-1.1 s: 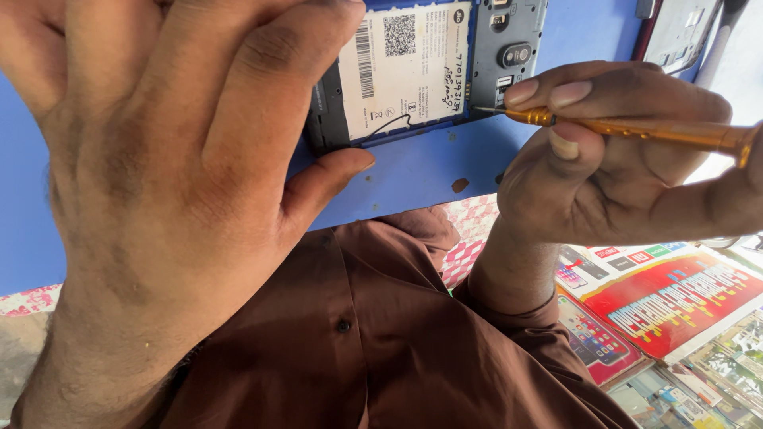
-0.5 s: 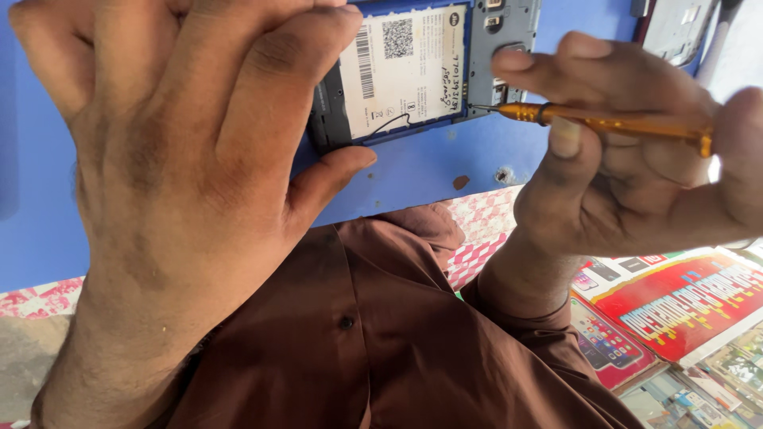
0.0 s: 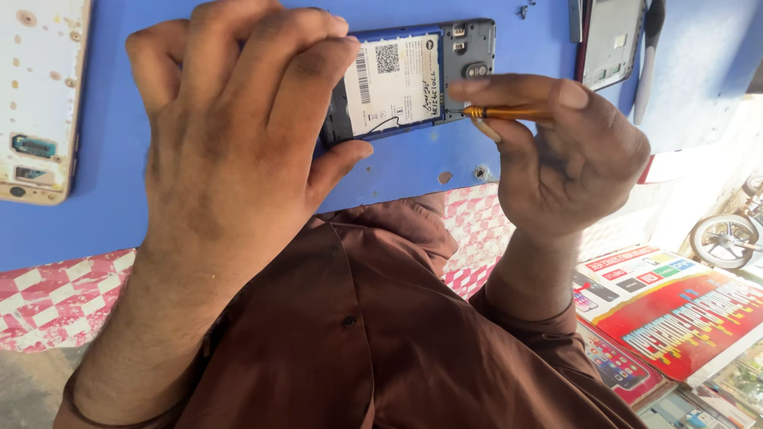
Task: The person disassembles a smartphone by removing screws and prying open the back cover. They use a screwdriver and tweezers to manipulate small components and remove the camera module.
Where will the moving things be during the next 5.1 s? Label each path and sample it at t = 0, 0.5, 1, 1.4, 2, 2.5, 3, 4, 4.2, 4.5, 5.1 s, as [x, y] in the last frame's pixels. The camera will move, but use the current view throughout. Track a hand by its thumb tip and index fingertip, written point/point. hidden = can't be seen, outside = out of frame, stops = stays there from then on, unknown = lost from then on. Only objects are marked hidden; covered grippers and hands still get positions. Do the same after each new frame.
orange precision screwdriver: [522, 113] [525, 128] [529, 119] [531, 124] [525, 125] [523, 117] [515, 120] [504, 118] [513, 114] stops
left hand: [355, 161]/[332, 62] [364, 163]/[338, 72] [367, 162]/[342, 60] [369, 159]/[340, 59] [372, 156]/[343, 54] [372, 159]/[341, 55] [372, 159]/[339, 53] stops
right hand: [483, 119]/[603, 74] [466, 135]/[559, 92] [468, 130]/[552, 86] [460, 142]/[553, 77] [465, 125]/[548, 86] [459, 122]/[559, 71] [471, 127]/[563, 77] [459, 107]/[552, 68] [464, 125]/[583, 70] [495, 106]/[579, 64] [471, 102]/[537, 72]

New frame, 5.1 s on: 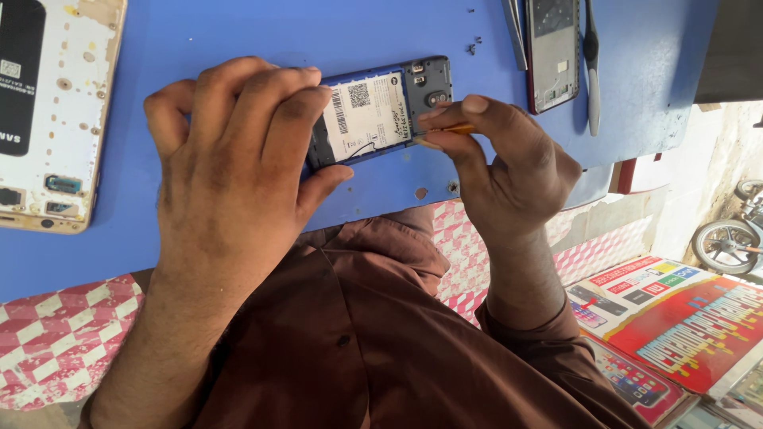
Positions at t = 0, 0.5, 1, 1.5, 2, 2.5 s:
orange precision screwdriver: [465, 127] [460, 137] [460, 137] [467, 134] [473, 156] [478, 169]
left hand: [348, 177]/[314, 95] [353, 178]/[315, 95] [357, 180]/[317, 95] [355, 180]/[318, 100] [359, 185]/[330, 112] [358, 194]/[335, 131]
right hand: [429, 123]/[473, 95] [431, 132]/[473, 113] [427, 131]/[462, 108] [434, 141]/[480, 108] [432, 151]/[482, 118] [445, 158]/[478, 135]

